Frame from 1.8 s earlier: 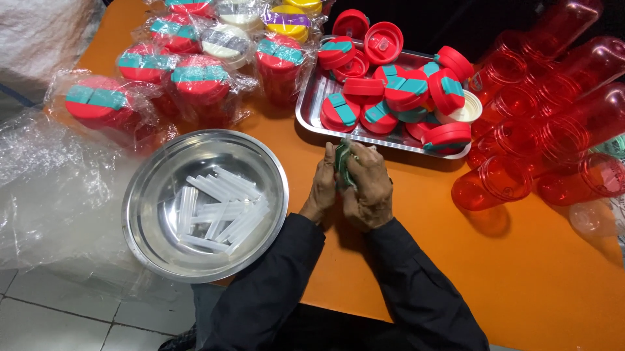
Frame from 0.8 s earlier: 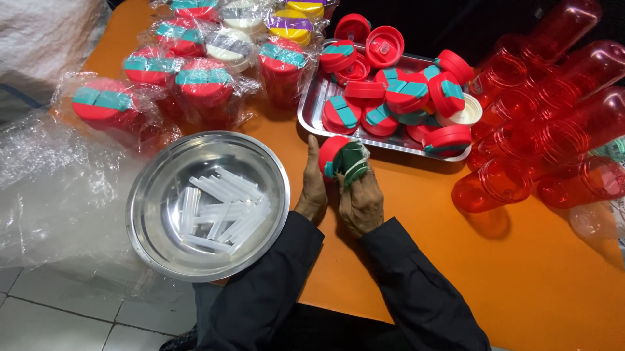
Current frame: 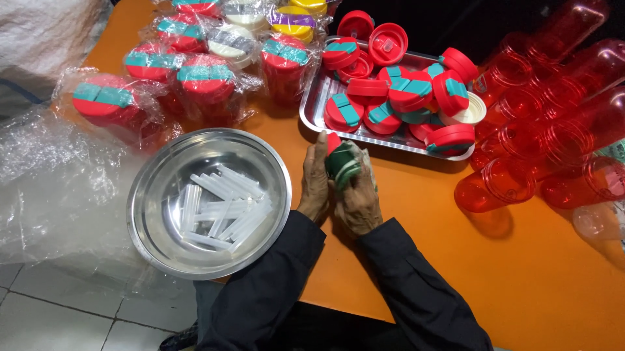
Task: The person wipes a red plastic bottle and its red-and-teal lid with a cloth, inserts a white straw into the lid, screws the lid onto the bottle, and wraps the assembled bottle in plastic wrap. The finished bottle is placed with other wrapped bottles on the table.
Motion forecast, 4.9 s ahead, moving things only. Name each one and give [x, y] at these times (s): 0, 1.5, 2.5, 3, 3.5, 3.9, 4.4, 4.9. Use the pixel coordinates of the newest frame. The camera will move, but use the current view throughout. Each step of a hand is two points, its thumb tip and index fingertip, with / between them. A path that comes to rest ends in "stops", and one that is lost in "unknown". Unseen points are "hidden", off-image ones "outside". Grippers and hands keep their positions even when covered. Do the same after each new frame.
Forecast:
red lid with teal flap: [335, 152] [322, 158] [340, 164] [332, 162] [352, 180] [328, 160] [347, 172] [339, 169]
green and white patterned cloth: [345, 164] [342, 167] [350, 157] [358, 164] [374, 152] [348, 164] [368, 153] [343, 155]
left hand: [321, 138]/[333, 152] [298, 143]/[332, 162] [334, 147]/[350, 159] [310, 140]/[335, 146] [344, 151]/[358, 176] [307, 143]/[332, 160] [330, 150]/[357, 158] [350, 157]/[360, 153]
right hand: [326, 173]/[338, 161] [334, 185]/[336, 170] [338, 172]/[354, 146] [345, 181]/[348, 172] [380, 161]/[373, 143] [334, 185]/[342, 167] [364, 171]/[352, 158] [348, 178]/[349, 153]

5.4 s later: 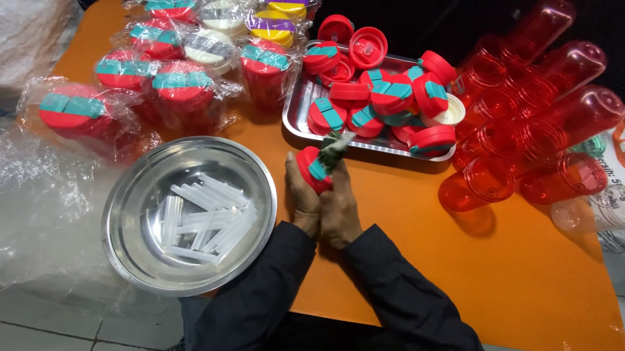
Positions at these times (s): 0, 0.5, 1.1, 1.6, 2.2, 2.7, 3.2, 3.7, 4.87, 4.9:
red lid with teal flap: [314, 169] [334, 191] [334, 181] [333, 171] [353, 184] [354, 179] [348, 189] stops
green and white patterned cloth: [334, 151] [328, 155] [344, 146] [353, 188] [425, 228] [431, 223] [458, 252] stops
left hand: [289, 156]/[318, 172] [334, 171]/[343, 175] [323, 166]/[330, 160] [339, 160]/[328, 144] [374, 194]/[356, 163] [365, 191]/[362, 167] [231, 250]/[218, 206] [230, 253]/[217, 227] [357, 227]/[328, 181] [363, 225]/[330, 176]
right hand: [334, 183]/[331, 152] [343, 186]/[328, 159] [353, 165]/[332, 157] [346, 194]/[355, 167] [437, 256]/[439, 236] [422, 243]/[431, 228] [262, 210]/[240, 198] [234, 200]/[234, 195] [368, 149]/[371, 142] [372, 151]/[375, 143]

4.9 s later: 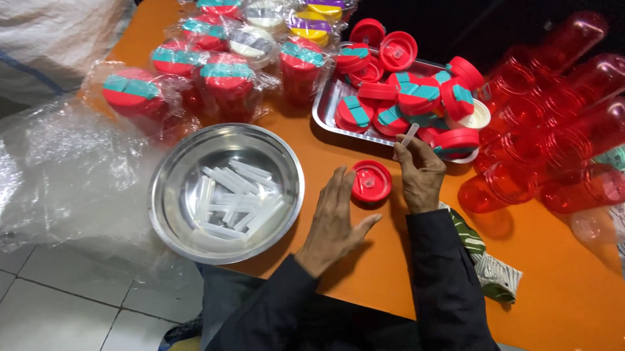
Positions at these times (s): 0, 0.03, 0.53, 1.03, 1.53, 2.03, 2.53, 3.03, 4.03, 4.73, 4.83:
red lid with teal flap: [370, 182] [370, 182] [364, 170] [361, 167] [361, 167] [362, 165] [364, 166] stops
green and white patterned cloth: [483, 259] [483, 259] [483, 259] [483, 259] [483, 259] [483, 259] [483, 259] [483, 259] [483, 259] [483, 259] [471, 250]
translucent white straw: [408, 137] [409, 140] [389, 151] [379, 153] [373, 154] [373, 155] [371, 155] [371, 157] [373, 154] [369, 160] [369, 161]
left hand: [379, 216]/[354, 170] [384, 215]/[355, 166] [377, 184]/[369, 157] [366, 171]/[366, 162] [365, 171]/[369, 163] [365, 169]/[367, 165] [366, 169]/[368, 166] [364, 171]/[364, 168] [366, 169]/[368, 162] [372, 193]/[351, 146] [373, 192]/[353, 150]
right hand: [394, 144]/[397, 138] [397, 146]/[401, 139] [376, 154]/[380, 143] [368, 156]/[369, 147] [366, 159]/[367, 151] [366, 160]/[368, 154] [365, 161]/[372, 155] [362, 163]/[362, 156] [362, 162]/[369, 150] [426, 249]/[471, 229] [416, 251]/[463, 226]

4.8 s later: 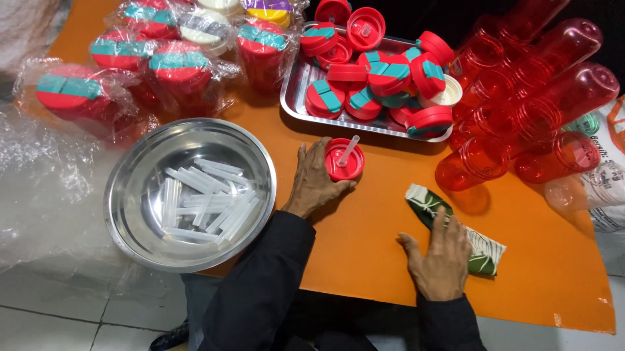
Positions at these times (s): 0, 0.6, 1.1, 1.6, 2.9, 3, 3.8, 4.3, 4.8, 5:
red lid with teal flap: [344, 160] [332, 153] [321, 145] [324, 152] [332, 159] [330, 158] [332, 152] [330, 152] [324, 147] [326, 149]
green and white patterned cloth: [455, 231] [364, 172] [364, 148] [374, 134] [385, 121] [394, 131] [376, 162] [356, 173] [374, 136] [359, 137]
translucent white straw: [349, 150] [340, 129] [327, 115] [340, 123] [353, 142] [356, 144] [362, 140] [361, 142] [350, 131] [356, 131]
left hand: [355, 182]/[331, 140] [350, 171]/[319, 135] [329, 148]/[308, 127] [322, 145]/[321, 135] [315, 141]/[325, 154] [314, 141]/[324, 153] [332, 150]/[326, 128] [334, 154]/[323, 127] [331, 151]/[312, 127] [339, 159]/[314, 126]
right hand: [402, 238]/[446, 208] [366, 190]/[372, 185] [353, 152]/[365, 151] [368, 146]/[377, 129] [376, 139]/[382, 125] [388, 136]/[399, 121] [387, 139]/[389, 131] [364, 150]/[365, 141] [380, 151]/[375, 140] [356, 151]/[348, 141]

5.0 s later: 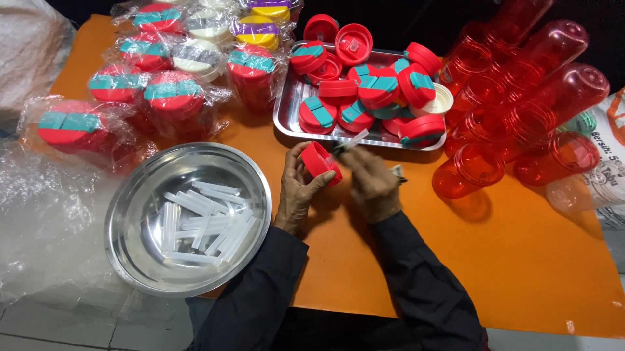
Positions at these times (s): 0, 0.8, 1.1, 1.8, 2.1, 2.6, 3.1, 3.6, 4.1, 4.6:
green and white patterned cloth: [348, 153] [346, 153] [351, 161] [362, 165] [371, 160] [334, 153] [360, 144] [374, 152] [376, 171] [427, 229]
left hand: [333, 173]/[308, 142] [319, 163]/[307, 146] [313, 157]/[323, 154] [310, 156]/[322, 159] [317, 164]/[320, 154] [312, 159]/[310, 152] [324, 166]/[313, 152] [325, 168]/[312, 151] [317, 167]/[307, 154] [315, 163]/[305, 154]
right hand: [348, 165]/[341, 156] [351, 163]/[339, 157] [349, 163]/[349, 151] [373, 152]/[373, 147] [383, 144]/[383, 138] [342, 165]/[333, 159] [363, 156]/[357, 148] [380, 156]/[379, 143] [385, 161]/[388, 152] [435, 224]/[433, 215]

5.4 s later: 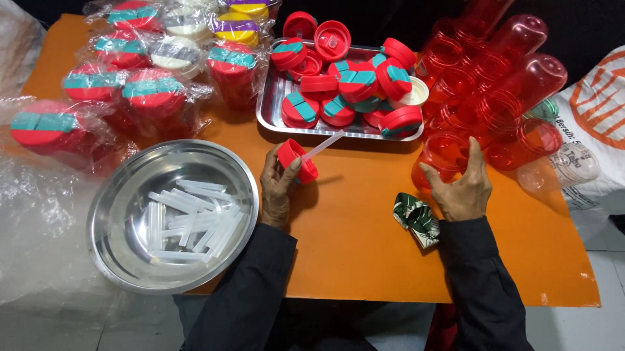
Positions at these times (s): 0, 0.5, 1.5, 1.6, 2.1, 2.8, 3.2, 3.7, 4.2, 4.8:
red lid with teal flap: [297, 162] [266, 141] [307, 145] [308, 146] [310, 146] [309, 145] [311, 145] [308, 147] stops
translucent white straw: [322, 146] [307, 131] hidden hidden hidden hidden hidden hidden hidden hidden
clear red plastic bottle: [441, 160] [341, 165] [318, 180] [318, 180] [320, 180] [316, 179] [314, 176] stops
left hand: [295, 160]/[286, 144] [285, 148]/[248, 120] [327, 167]/[300, 118] [329, 169]/[301, 120] [334, 169]/[298, 113] [330, 167]/[289, 136] [332, 164]/[291, 136] [324, 168]/[292, 136] [332, 168]/[294, 135] [330, 169]/[293, 136]
right hand: [422, 165]/[473, 136] [326, 178]/[366, 132] [296, 183]/[321, 149] [296, 182]/[319, 148] [300, 169]/[321, 143] [319, 179]/[321, 141] [340, 152]/[334, 130] [288, 160]/[305, 113] [300, 168]/[289, 125] [292, 173]/[286, 110]

